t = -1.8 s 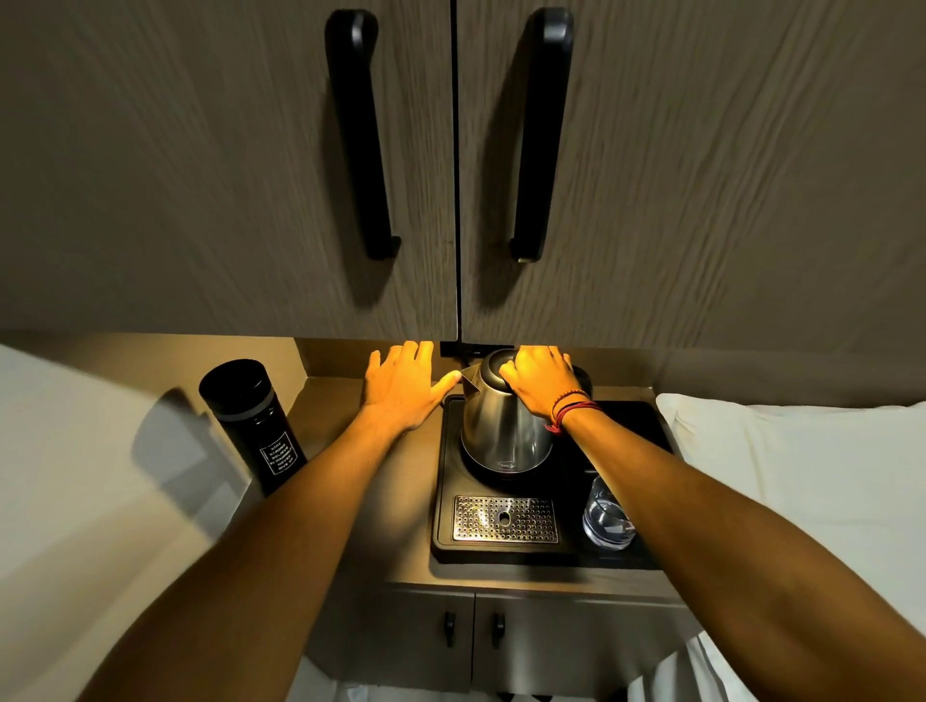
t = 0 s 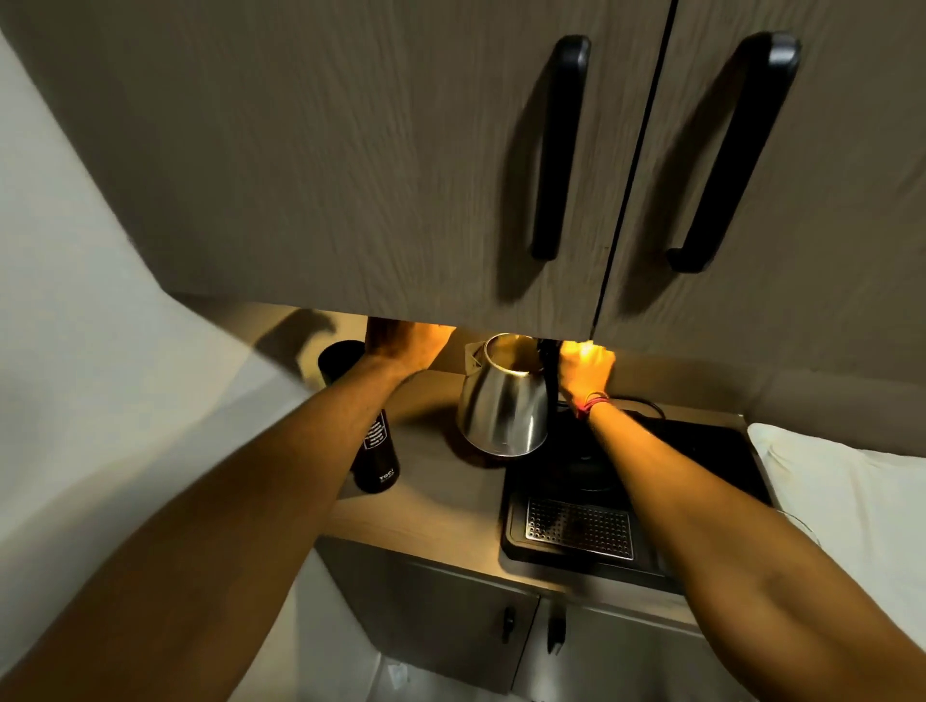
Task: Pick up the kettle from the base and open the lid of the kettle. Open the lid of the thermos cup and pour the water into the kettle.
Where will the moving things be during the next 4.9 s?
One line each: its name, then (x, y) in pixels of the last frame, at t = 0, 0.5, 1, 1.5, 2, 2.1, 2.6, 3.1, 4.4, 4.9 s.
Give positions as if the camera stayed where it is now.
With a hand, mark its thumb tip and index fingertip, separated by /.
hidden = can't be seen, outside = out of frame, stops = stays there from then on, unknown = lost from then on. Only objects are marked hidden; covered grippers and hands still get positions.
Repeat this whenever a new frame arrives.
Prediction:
steel electric kettle: (505, 401) (438, 424) (445, 433) (443, 434) (445, 435) (447, 434) (443, 435) (442, 435) (453, 437) (455, 438)
black thermos bottle: (370, 434) (370, 434) (370, 434) (370, 434) (370, 434) (370, 434) (370, 434) (351, 428) (387, 421) (376, 414)
round black thermos lid: (343, 360) (347, 361) (351, 361) (351, 360) (380, 387) (400, 456) (394, 502) stops
right hand: (560, 350)/(554, 355) (481, 350)/(488, 394) (480, 360)/(494, 400) (480, 363)/(490, 378) (486, 391)/(492, 359) (486, 387)/(492, 360) (482, 374)/(488, 374) (484, 383)/(486, 365) (481, 366)/(489, 388) (481, 362)/(487, 395)

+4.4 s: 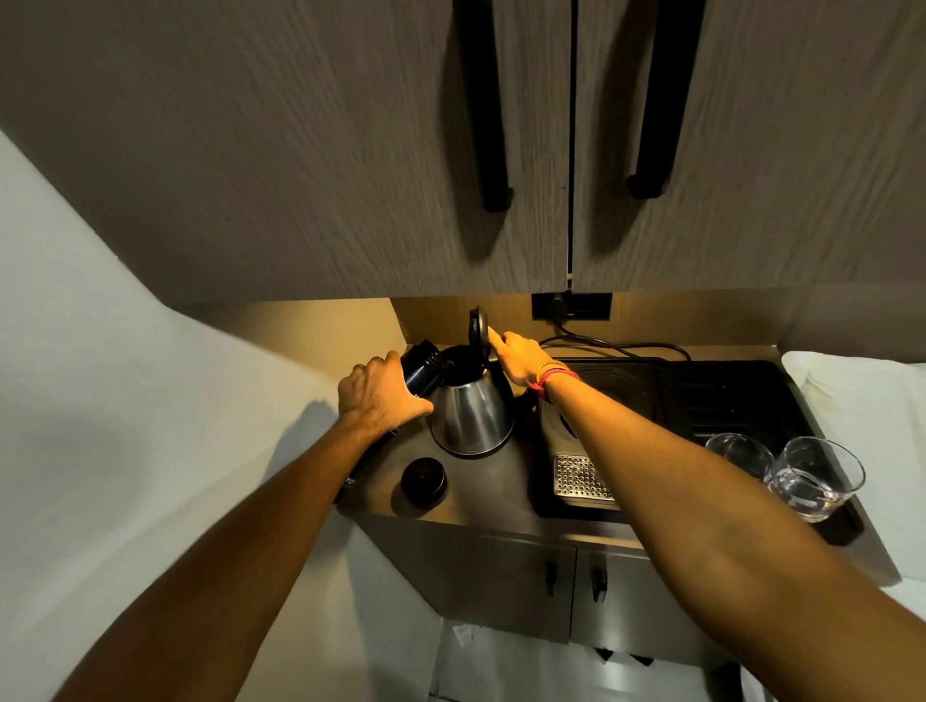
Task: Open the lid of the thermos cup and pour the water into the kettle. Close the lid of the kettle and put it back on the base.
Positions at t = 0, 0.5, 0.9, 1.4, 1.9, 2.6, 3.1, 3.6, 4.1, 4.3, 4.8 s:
steel electric kettle: (470, 407) (472, 407) (471, 406) (465, 406) (461, 404) (452, 407) (454, 415) (447, 415) (450, 411) (450, 411) (459, 405)
black thermos bottle: (394, 398) (379, 393) (388, 385) (379, 392) (364, 407) stops
round black thermos lid: (424, 481) (424, 481) (424, 481) (424, 481) (424, 481) (428, 483) (413, 389) (350, 337) (348, 340) (346, 341) (338, 350)
left hand: (427, 401)/(394, 369) (421, 399)/(393, 364) (427, 391)/(395, 358) (412, 368)/(384, 352) (390, 395)/(351, 381) (444, 465)/(398, 461) (431, 403)/(407, 371) (365, 350)/(346, 323) (377, 363)/(347, 330) (385, 364)/(345, 322) (464, 418)/(441, 352)
right hand: (488, 333)/(501, 354) (487, 329)/(499, 361) (493, 335)/(501, 355) (490, 334)/(505, 351) (490, 336)/(506, 345) (462, 343)/(476, 345) (426, 353)/(437, 321) (415, 362)/(432, 334) (409, 366)/(429, 333) (434, 350)/(454, 322) (490, 383)/(498, 362)

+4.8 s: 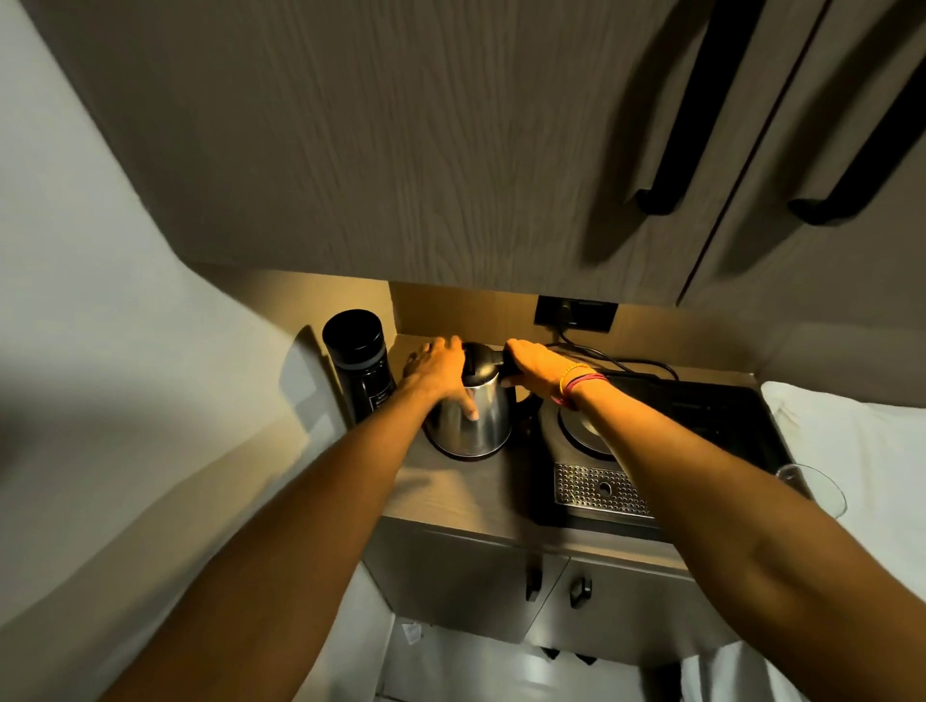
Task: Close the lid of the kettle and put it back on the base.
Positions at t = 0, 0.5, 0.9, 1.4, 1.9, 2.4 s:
steel electric kettle: (473, 405) (501, 390) (588, 376) (641, 387) stops
left hand: (478, 420)/(454, 349) (513, 406)/(480, 339) (600, 386)/(561, 327) (655, 401)/(618, 330) (645, 408)/(613, 340) (644, 403)/(610, 335)
right hand: (505, 386)/(513, 365) (563, 366)/(569, 369) (625, 345)/(632, 341) (684, 358)/(690, 352) (685, 338)/(682, 356) (703, 346)/(675, 346)

